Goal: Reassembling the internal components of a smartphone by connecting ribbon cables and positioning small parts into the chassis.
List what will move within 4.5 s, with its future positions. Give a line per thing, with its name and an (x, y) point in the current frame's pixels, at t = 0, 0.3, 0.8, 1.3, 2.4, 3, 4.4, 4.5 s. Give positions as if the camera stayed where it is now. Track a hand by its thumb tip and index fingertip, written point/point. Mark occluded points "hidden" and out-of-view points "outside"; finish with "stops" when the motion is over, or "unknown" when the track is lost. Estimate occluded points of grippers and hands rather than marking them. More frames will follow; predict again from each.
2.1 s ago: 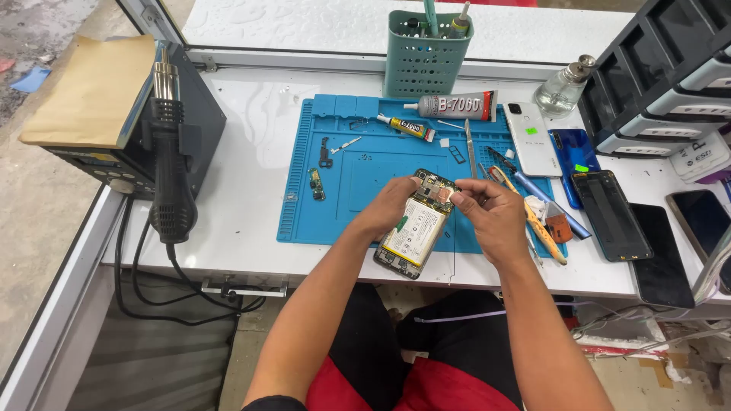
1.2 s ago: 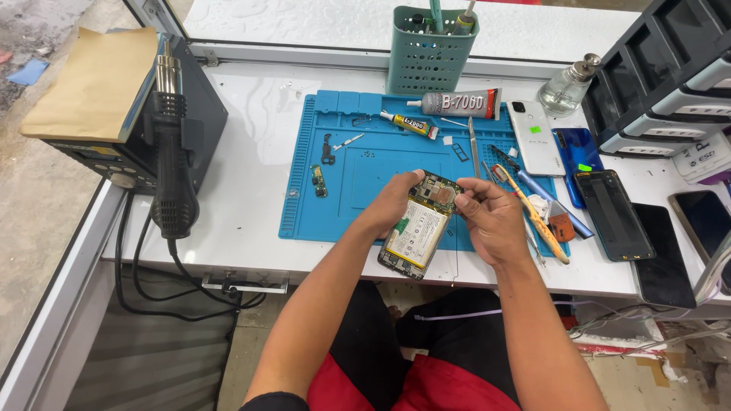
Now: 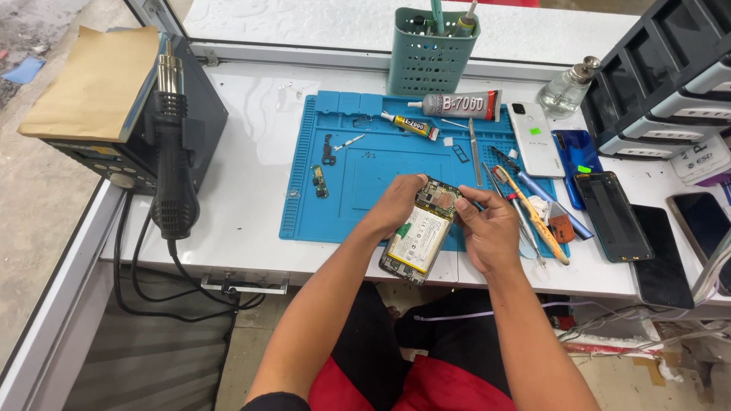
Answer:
opened smartphone with exposed battery: (420, 231) (422, 230) (424, 230) (425, 230) (430, 228) (437, 221) (433, 214) (433, 215)
left hand: (435, 192)/(448, 189) (435, 195)/(447, 190) (424, 199)/(443, 202) (422, 200)/(442, 207) (428, 197)/(441, 189) (439, 202)/(456, 185) (433, 186)/(450, 183) (434, 184)/(451, 182)
right hand: (455, 200)/(458, 186) (454, 201)/(459, 187) (459, 202)/(464, 188) (458, 200)/(464, 186) (457, 194)/(457, 189) (465, 188)/(464, 183) (460, 197)/(465, 181) (457, 198)/(461, 184)

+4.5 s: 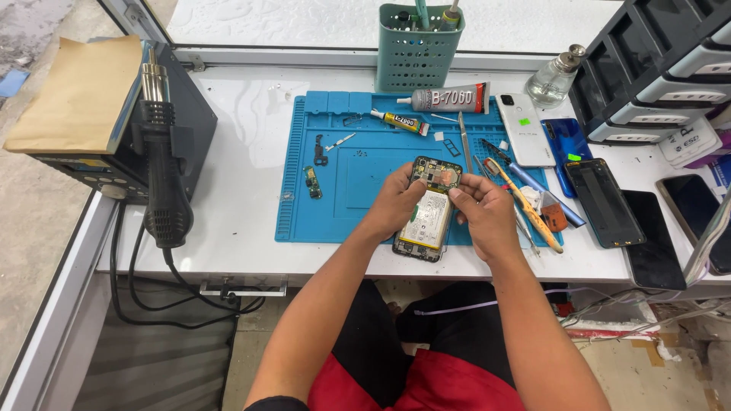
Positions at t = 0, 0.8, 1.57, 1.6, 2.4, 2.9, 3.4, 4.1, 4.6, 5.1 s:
right hand: (451, 192)/(454, 178) (453, 196)/(454, 189) (450, 197)/(452, 191) stops

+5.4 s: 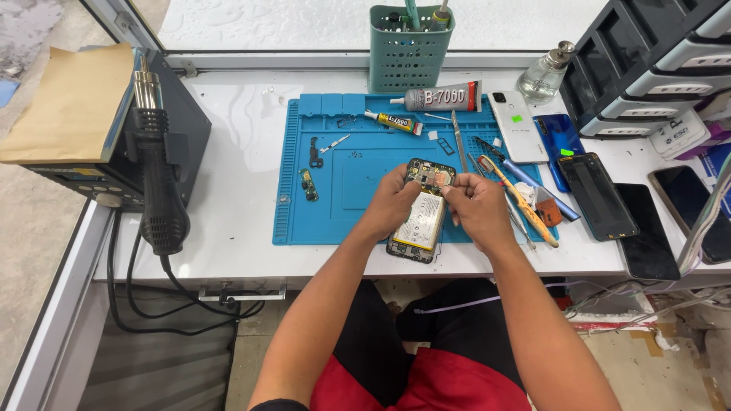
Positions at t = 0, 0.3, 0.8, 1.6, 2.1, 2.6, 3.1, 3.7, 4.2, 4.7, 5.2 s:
opened smartphone with exposed battery: (420, 211) (418, 204) (414, 198) (410, 192) (417, 199) (417, 202) (417, 202) (417, 203) (412, 196) stops
left hand: (416, 186)/(434, 183) (412, 178)/(428, 174) (412, 181)/(411, 165) (408, 181)/(408, 156) (417, 186)/(420, 158) (415, 188)/(421, 165) (416, 189)/(422, 165) (417, 190)/(423, 168) (410, 184)/(411, 157) (407, 179)/(405, 156) (405, 176)/(403, 157)
right hand: (445, 192)/(443, 188) (452, 195)/(452, 184) (440, 214)/(437, 202) (442, 213)/(439, 222) (445, 174)/(439, 179) (442, 181)/(441, 186) (441, 188)/(441, 182) (442, 196)/(443, 185) (434, 207)/(435, 191) (431, 217)/(431, 200) (428, 223)/(429, 197)

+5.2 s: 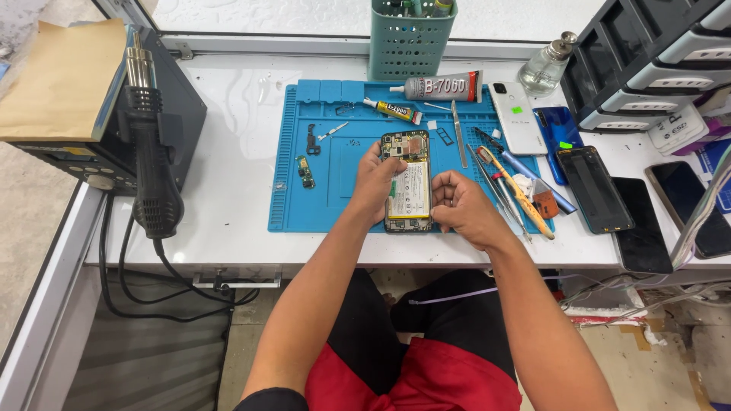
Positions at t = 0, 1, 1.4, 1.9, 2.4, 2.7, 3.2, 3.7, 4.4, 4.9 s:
opened smartphone with exposed battery: (407, 183) (408, 173) (416, 174) (411, 176) (410, 177) (417, 173) (420, 167) (409, 155) (414, 159) (418, 155)
left hand: (404, 167)/(402, 147) (406, 160)/(394, 135) (419, 167)/(415, 140) (416, 157)/(410, 155) (415, 158)/(410, 156) (419, 164)/(419, 156) (416, 166)/(426, 152) (401, 160)/(407, 137) (406, 162)/(413, 139) (417, 155)/(426, 151)
right hand: (426, 214)/(427, 188) (428, 199)/(424, 181) (429, 202)/(426, 185) (425, 204)/(423, 188) (424, 205)/(423, 191) (433, 199)/(431, 185) (442, 191)/(437, 180) (438, 195)/(436, 180) (438, 195)/(438, 184) (405, 196)/(447, 149)

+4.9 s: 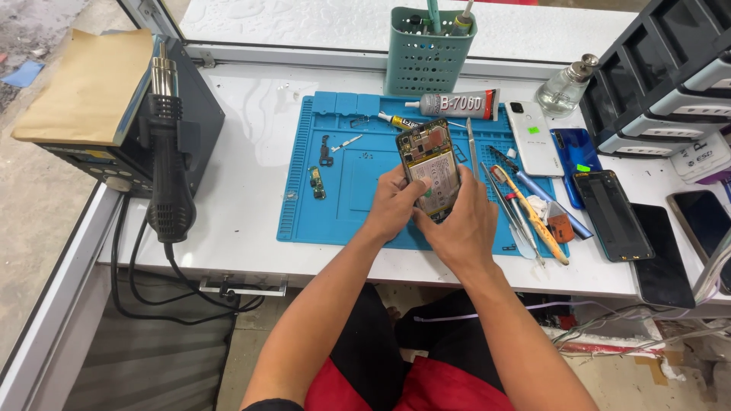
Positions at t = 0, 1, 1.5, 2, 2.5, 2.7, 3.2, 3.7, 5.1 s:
opened smartphone with exposed battery: (431, 171) (420, 219) stops
small black plastic bracket: (326, 151) (325, 147) (325, 145) (370, 175) (382, 205) stops
left hand: (430, 172)/(439, 168) (357, 146)/(360, 133) (325, 158)/(313, 162) (362, 194)/(365, 194) (373, 214)/(377, 216) (375, 215)/(378, 217) (374, 220)/(377, 219) (376, 227)/(374, 220) (370, 226)/(373, 219)
right hand: (415, 212)/(460, 167) (447, 252)/(434, 197) (445, 251)/(436, 202) (442, 253)/(438, 205) (427, 237)/(433, 193) (401, 210)/(400, 180) (385, 210)/(381, 186) (384, 220)/(377, 191) (385, 226)/(382, 190)

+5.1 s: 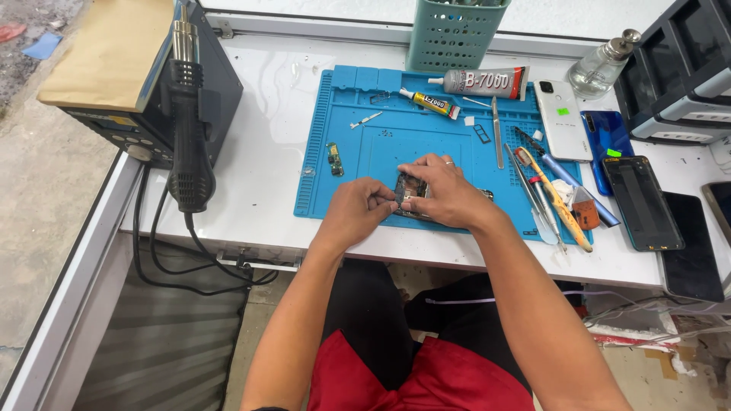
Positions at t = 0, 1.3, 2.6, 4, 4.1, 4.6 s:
left hand: (389, 206)/(392, 199) (392, 204)/(396, 185) (388, 207)/(394, 194) stops
right hand: (404, 206)/(402, 169) (404, 209)/(401, 184) (409, 199)/(405, 175) stops

